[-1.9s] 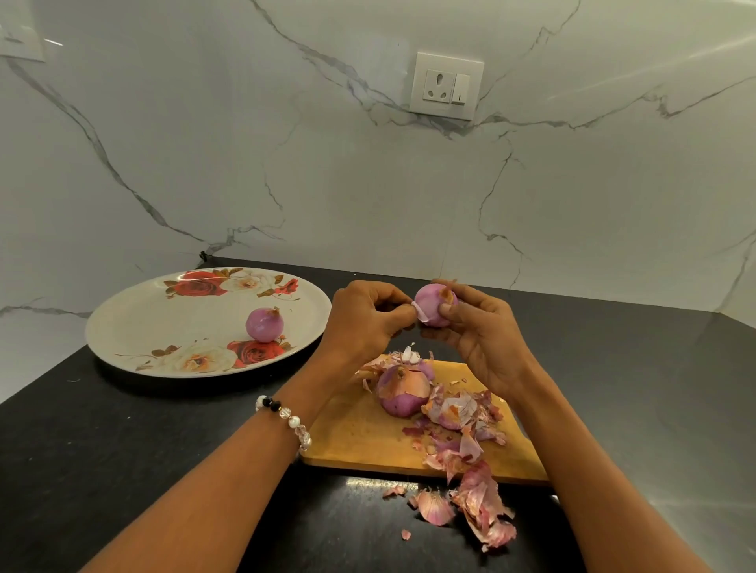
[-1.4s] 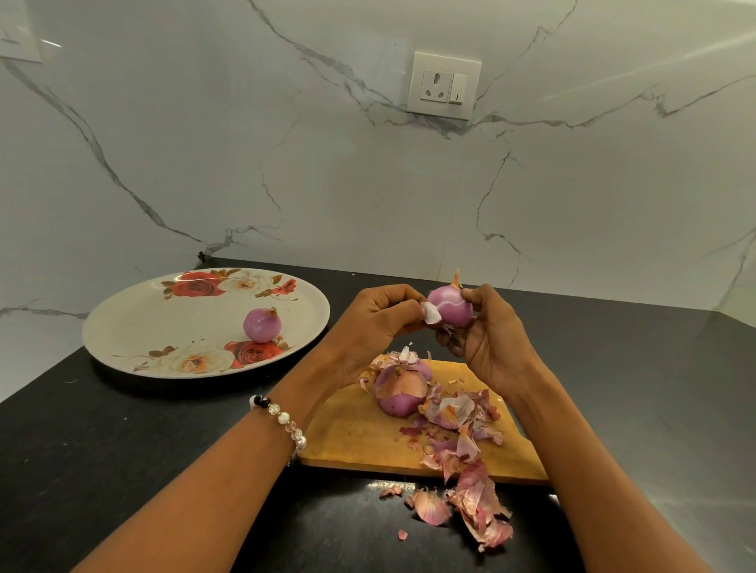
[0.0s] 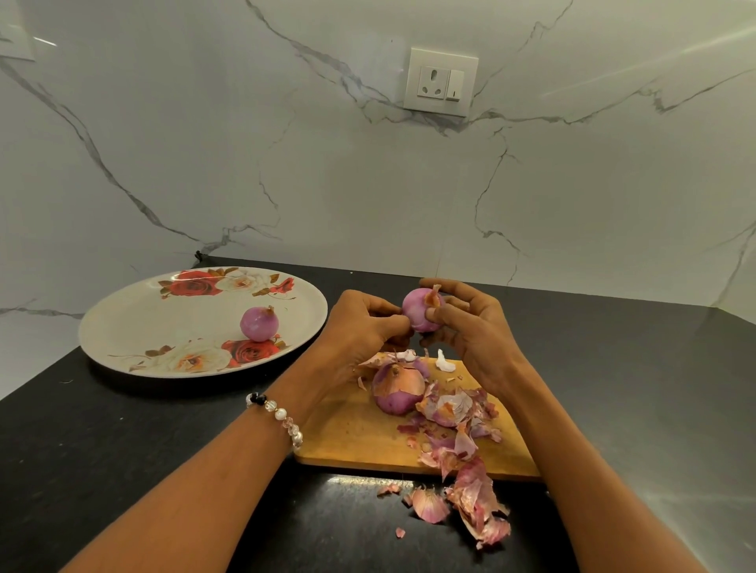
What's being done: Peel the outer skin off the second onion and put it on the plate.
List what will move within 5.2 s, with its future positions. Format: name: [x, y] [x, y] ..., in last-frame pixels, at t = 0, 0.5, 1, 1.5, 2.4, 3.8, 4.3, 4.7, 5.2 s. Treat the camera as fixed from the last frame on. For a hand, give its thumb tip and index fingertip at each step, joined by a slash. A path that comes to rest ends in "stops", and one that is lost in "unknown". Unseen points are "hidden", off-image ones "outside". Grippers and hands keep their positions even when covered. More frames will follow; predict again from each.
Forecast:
small purple onion: [422, 310] [433, 304] [464, 301] [437, 305] [427, 307] [439, 301] [444, 300] [430, 305] [426, 310]
left hand: [409, 321]/[411, 315] [415, 320]/[416, 313] [422, 323]/[427, 298] [423, 310]/[418, 298] [418, 309]/[408, 295] [420, 305]/[416, 300] [397, 305]/[409, 295] [409, 295]/[405, 281] [418, 307]/[409, 298]
right hand: [427, 307]/[422, 285] [443, 297]/[429, 298] [475, 292]/[472, 290] [442, 304]/[435, 291] [437, 299]/[423, 294] [456, 283]/[435, 293] [460, 283]/[441, 293] [446, 290]/[429, 294] [434, 302]/[423, 298]

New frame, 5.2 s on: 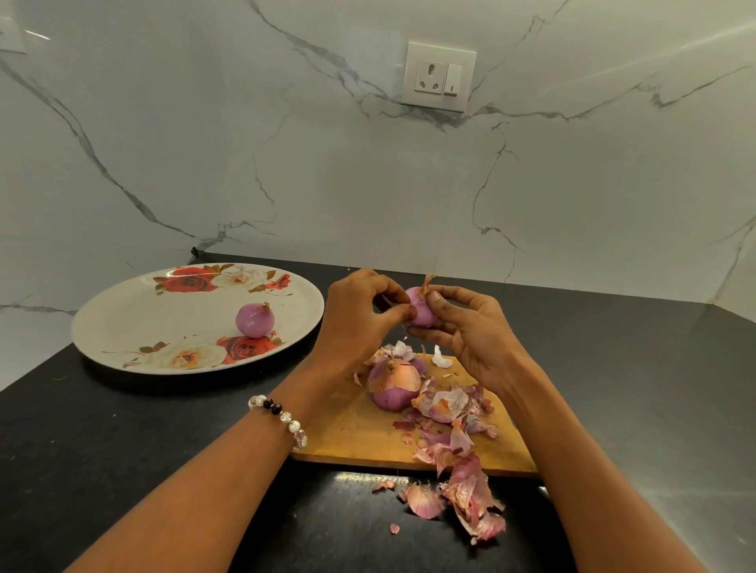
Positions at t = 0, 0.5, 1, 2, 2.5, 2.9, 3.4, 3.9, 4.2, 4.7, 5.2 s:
small purple onion: [422, 306] [426, 319] [428, 317] [421, 305] [421, 302] [431, 298] [438, 295] [425, 301] [419, 308] stops
left hand: [414, 303]/[405, 293] [416, 310]/[409, 307] [414, 312]/[412, 311] [420, 296]/[405, 290] [405, 312]/[396, 304] [400, 318]/[401, 293] [392, 316]/[407, 292] [410, 294]/[405, 279] [418, 304]/[411, 287] [409, 314]/[410, 305] [410, 302]/[407, 279]
right hand: [430, 298]/[419, 293] [425, 304]/[418, 305] [429, 307]/[417, 313] [426, 300]/[420, 284] [430, 295]/[425, 282] [447, 292]/[431, 286] [458, 292]/[438, 287] [435, 298]/[428, 289] [427, 302]/[420, 285] [424, 302]/[413, 299] [424, 304]/[414, 293]

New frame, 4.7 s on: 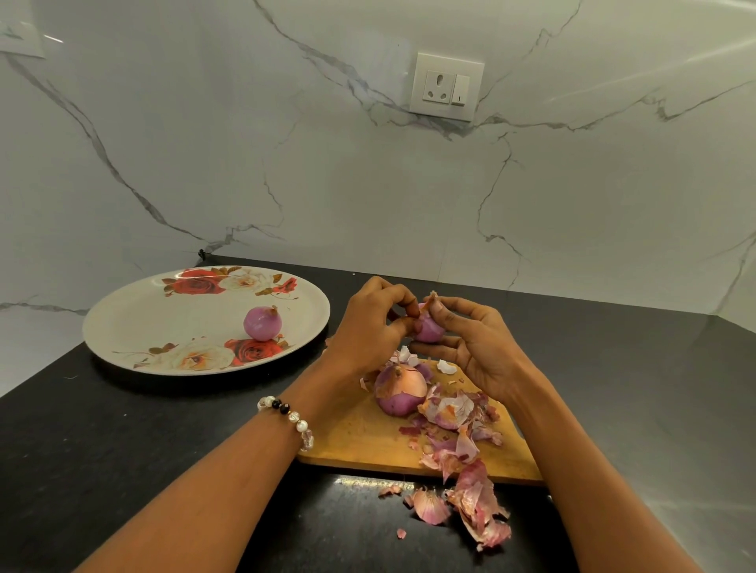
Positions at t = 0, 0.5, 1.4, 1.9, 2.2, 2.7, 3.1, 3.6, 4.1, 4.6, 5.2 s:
small purple onion: [429, 323] [427, 319] [424, 319] [423, 320] [417, 321] [429, 312] [424, 318] [416, 312] [431, 293] [420, 304] [437, 307]
left hand: [415, 320]/[417, 312] [417, 308]/[415, 286] [416, 321]/[412, 300] [405, 325]/[408, 302] [403, 324]/[405, 301] [412, 312]/[410, 304] [405, 315]/[403, 307] [394, 305]/[397, 314] [386, 296]/[399, 311] [384, 295]/[382, 312] [385, 304]/[399, 295]
right hand: [431, 309]/[420, 306] [431, 311]/[421, 300] [430, 306]/[418, 304] [428, 308]/[416, 306] [422, 313]/[414, 305] [436, 302]/[426, 299] [430, 308]/[422, 301] [423, 308]/[419, 294] [451, 289]/[429, 276] [442, 299]/[419, 289] [458, 294]/[435, 294]

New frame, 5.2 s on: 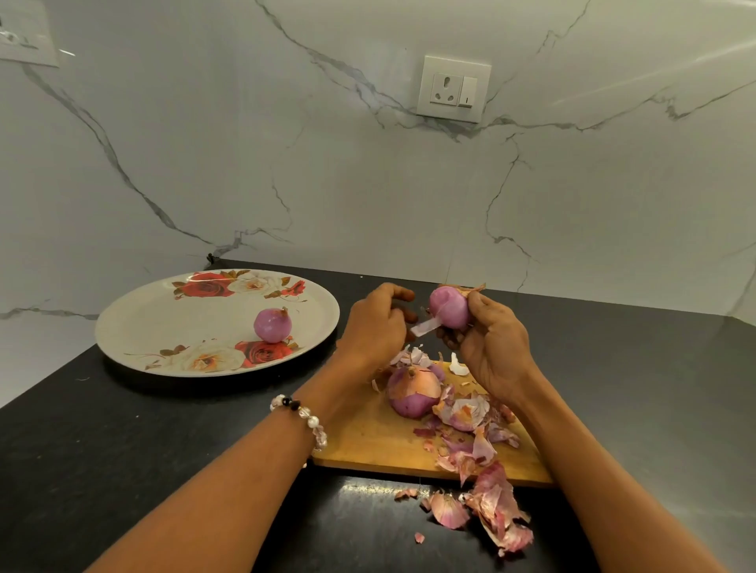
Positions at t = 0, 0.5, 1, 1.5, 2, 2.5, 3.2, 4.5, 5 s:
small purple onion: [449, 307] [440, 305] [440, 309] [432, 317] [435, 313] [428, 317] [432, 310] [450, 302] [436, 308]
left hand: [396, 305]/[410, 296] [429, 319]/[425, 307] [417, 311]/[420, 304] [428, 317]/[425, 299] [424, 299]/[420, 287] [404, 289]/[401, 290] [420, 297]/[410, 288] [404, 312]/[423, 306] [428, 316]/[419, 298]
right hand: [470, 293]/[447, 293] [460, 292]/[437, 290] [458, 293]/[433, 294] [439, 308]/[426, 294] [439, 306]/[429, 291] [430, 313]/[424, 293] [436, 310]/[428, 285] [469, 290]/[455, 277] [447, 300]/[438, 287]

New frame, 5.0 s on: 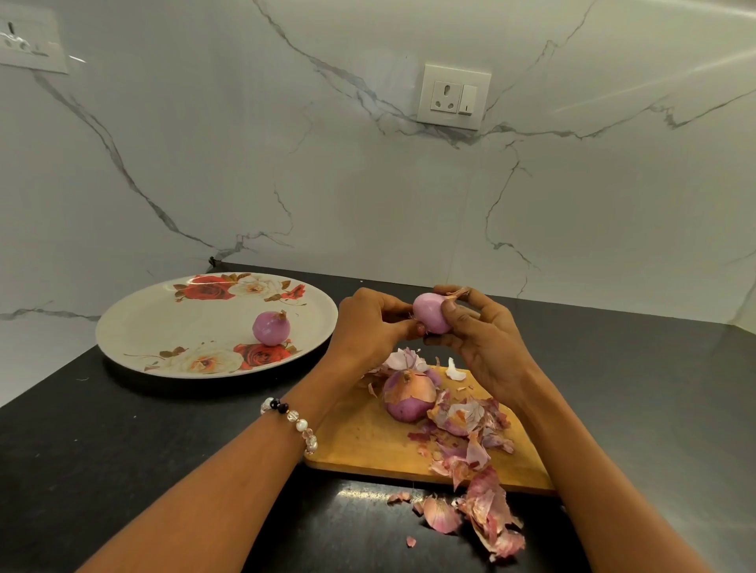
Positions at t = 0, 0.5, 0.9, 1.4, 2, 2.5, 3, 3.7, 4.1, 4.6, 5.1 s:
small purple onion: [432, 313] [437, 319] [442, 318] [446, 318] [441, 320] [449, 313] [450, 315] [440, 324] [446, 320] [456, 314] [443, 320]
left hand: [424, 321]/[416, 303] [410, 309]/[410, 309] [401, 314]/[422, 319] [427, 312]/[424, 299] [416, 317]/[412, 327] [423, 307]/[429, 321] [410, 296]/[413, 297] [424, 319]/[421, 310] [417, 314]/[422, 322] [422, 314]/[425, 311] [425, 320]/[424, 324]
right hand: [443, 305]/[435, 293] [434, 322]/[432, 292] [450, 298]/[425, 299] [456, 300]/[433, 300] [452, 298]/[430, 295] [468, 289]/[436, 288] [462, 295]/[435, 294] [449, 304]/[425, 301] [466, 295]/[428, 305] [476, 287]/[438, 297] [454, 302]/[428, 298]

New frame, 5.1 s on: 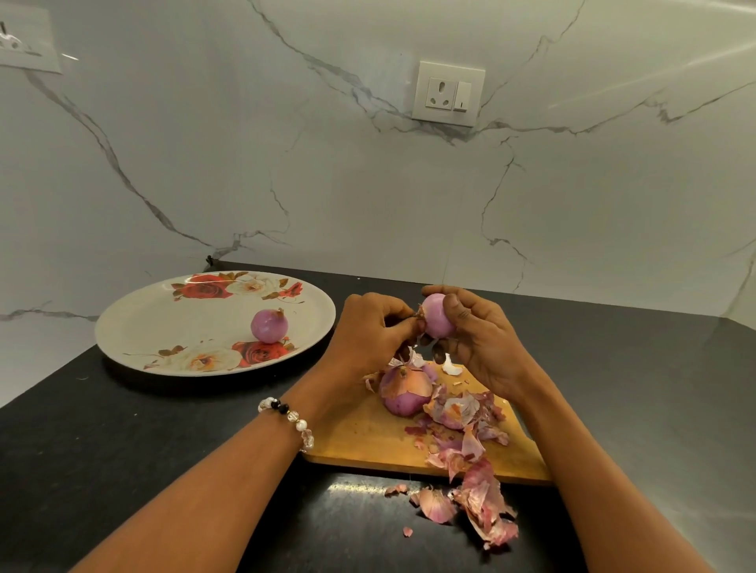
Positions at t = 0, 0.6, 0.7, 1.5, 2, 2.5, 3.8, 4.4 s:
small purple onion: [438, 315] [442, 316] [439, 317] [435, 314] [431, 328] [430, 317] [449, 301] [441, 308]
left hand: [421, 316]/[420, 320] [413, 306]/[406, 309] [421, 312]/[415, 303] [409, 293]/[411, 307] [414, 321]/[414, 318] [400, 305]/[409, 312] [401, 319]/[407, 315] [431, 312]/[423, 297]
right hand: [449, 298]/[423, 294] [450, 298]/[426, 294] [447, 301]/[423, 297] [448, 298]/[424, 288] [428, 320]/[412, 307] [434, 309]/[417, 292] [468, 281]/[436, 275] [463, 286]/[429, 287]

